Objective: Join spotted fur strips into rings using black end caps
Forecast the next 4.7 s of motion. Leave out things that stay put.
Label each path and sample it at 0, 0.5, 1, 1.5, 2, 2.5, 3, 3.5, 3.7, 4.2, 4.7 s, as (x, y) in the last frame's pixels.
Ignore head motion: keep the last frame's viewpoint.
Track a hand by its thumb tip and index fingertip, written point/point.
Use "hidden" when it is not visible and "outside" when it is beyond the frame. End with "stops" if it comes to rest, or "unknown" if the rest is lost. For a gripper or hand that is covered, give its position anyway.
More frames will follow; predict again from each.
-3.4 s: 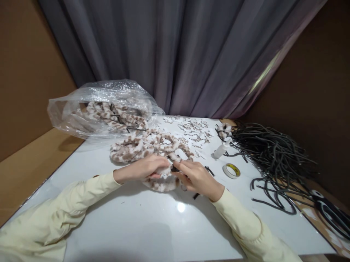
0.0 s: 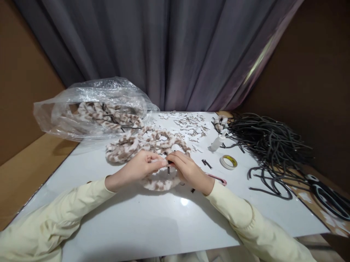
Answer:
spotted fur ring: (161, 179) (158, 176) (161, 177) (161, 173) (165, 173) (164, 165) (164, 158) (163, 159) (163, 159) (164, 159) (164, 168)
black binding strip: (169, 165) (167, 156) (168, 163) (170, 167) (170, 165) (169, 161) (170, 162) (171, 161) (171, 160) (171, 161) (171, 168)
left hand: (169, 163)/(157, 170) (166, 159)/(154, 166) (165, 164)/(160, 172) (162, 173)/(159, 177) (161, 172)/(164, 170) (170, 164)/(163, 176) (166, 163)/(162, 174) (166, 164)/(163, 173) (166, 163)/(167, 168) (164, 165)/(166, 172) (158, 177)/(169, 166)
right hand: (174, 162)/(165, 161) (173, 166)/(167, 166) (174, 163)/(169, 166) (170, 168)/(166, 167) (171, 167)/(165, 167) (175, 164)/(165, 158) (175, 166)/(170, 158) (175, 165)/(175, 150) (176, 166)/(176, 151) (177, 164)/(181, 144) (177, 173)/(174, 166)

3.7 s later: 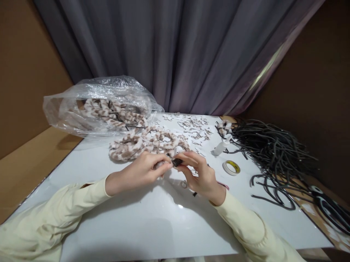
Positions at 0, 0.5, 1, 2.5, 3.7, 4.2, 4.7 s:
spotted fur ring: (168, 160) (170, 160) (170, 170) (165, 185) stops
black binding strip: (177, 162) (177, 163) (177, 170) (176, 170) (177, 169) (176, 169) (174, 172)
left hand: (171, 165)/(171, 169) (170, 167)/(170, 174) (163, 178)/(175, 168) (174, 169)/(167, 179) (175, 168)/(164, 178) (172, 164)/(161, 171) (172, 167)/(158, 171)
right hand: (181, 168)/(182, 154) (182, 166)/(189, 147) (182, 176)/(181, 169) (178, 173)/(176, 174) (178, 172)/(173, 169) (177, 172)/(170, 167) (183, 171)/(171, 169)

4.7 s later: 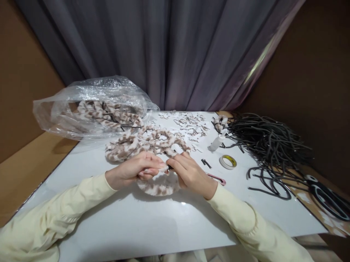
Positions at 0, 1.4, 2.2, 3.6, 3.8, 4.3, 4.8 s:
spotted fur ring: (159, 183) (159, 188) (161, 183) (163, 177) (161, 181) (157, 191) (155, 181)
left hand: (167, 165)/(153, 169) (165, 168)/(164, 176) (168, 169)/(159, 179) (163, 165)/(157, 174) (165, 169)/(156, 177) (164, 168)/(152, 168) (166, 166)/(156, 169)
right hand: (178, 167)/(167, 167) (172, 172)/(166, 171) (170, 171)/(166, 171) (176, 166)/(168, 170) (172, 163)/(170, 168) (165, 170)/(168, 166) (170, 173)/(164, 159)

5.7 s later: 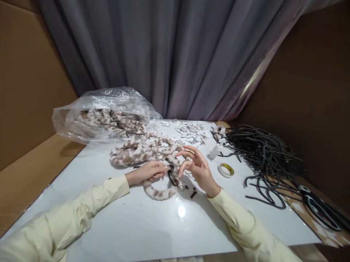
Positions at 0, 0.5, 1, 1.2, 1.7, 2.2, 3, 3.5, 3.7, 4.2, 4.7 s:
spotted fur ring: (160, 185) (160, 184) (160, 186) (160, 185) (155, 192) (155, 191) (156, 191) (154, 194) (159, 193) (172, 171) (170, 172)
black binding strip: (172, 174) (171, 174) (183, 172) (179, 168) (175, 175) (186, 164) (192, 170) (187, 172) (193, 176) (186, 160) (177, 160)
left hand: (170, 167)/(165, 175) (169, 171)/(166, 173) (168, 169)/(167, 172) (168, 168)/(171, 168) (171, 170)/(168, 174) (170, 171)/(165, 173) (168, 172)/(167, 172) (169, 174)/(167, 183) (172, 172)/(172, 178) (180, 155)/(180, 156) (177, 156)/(176, 156)
right hand: (184, 165)/(183, 149) (172, 172)/(174, 167) (177, 169)/(182, 173) (184, 157)/(185, 163) (170, 177)/(172, 179) (191, 152)/(188, 158) (191, 167)/(188, 158) (186, 171)/(193, 170) (188, 170)/(183, 165) (189, 160)/(185, 164) (182, 161)/(179, 164)

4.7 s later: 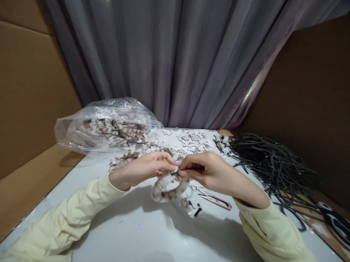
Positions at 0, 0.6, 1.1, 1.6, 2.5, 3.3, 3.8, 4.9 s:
spotted fur ring: (170, 186) (169, 187) (167, 186) (179, 175) (179, 177) (169, 164) (172, 163) (180, 191)
black binding strip: (178, 172) (180, 172) (183, 174) (183, 170) (181, 160) (168, 177) (172, 172) (186, 170)
left hand: (179, 168)/(178, 168) (180, 167)/(177, 170) (181, 179)/(177, 174) (168, 177)/(179, 173) (175, 171)/(173, 172) (170, 155)/(167, 152) (163, 164)/(166, 170) (181, 181)/(177, 186)
right hand: (183, 173)/(180, 177) (185, 171)/(182, 173) (188, 174)/(183, 177) (192, 159)/(186, 167) (182, 157)/(177, 154) (172, 161)/(176, 171) (177, 172)/(184, 182) (186, 165)/(188, 171)

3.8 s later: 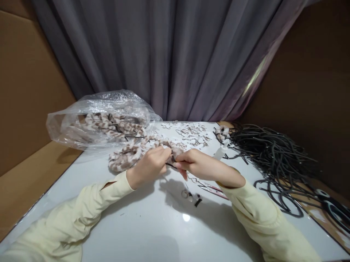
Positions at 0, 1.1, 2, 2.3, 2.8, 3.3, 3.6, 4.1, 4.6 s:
spotted fur ring: (172, 156) (180, 184) (176, 172) (176, 176) (170, 160) (174, 156) (175, 156) (178, 165) (177, 181)
black binding strip: (172, 165) (185, 163) (188, 165) (185, 164) (182, 145) (176, 157) (177, 158) (186, 157) (183, 159)
left hand: (162, 157)/(166, 164) (181, 174)/(176, 179) (178, 159)/(178, 159) (175, 153)/(174, 154) (173, 146)/(171, 146) (170, 154)/(176, 151) (171, 154)/(175, 154) (175, 160)/(180, 160) (180, 163)/(182, 164)
right hand: (177, 165)/(184, 175) (185, 157)/(188, 163) (185, 147)/(177, 141) (186, 153)/(183, 158) (174, 152)/(176, 157) (182, 158)/(190, 168) (192, 162)/(197, 168) (197, 151)/(195, 155) (187, 150)/(189, 157)

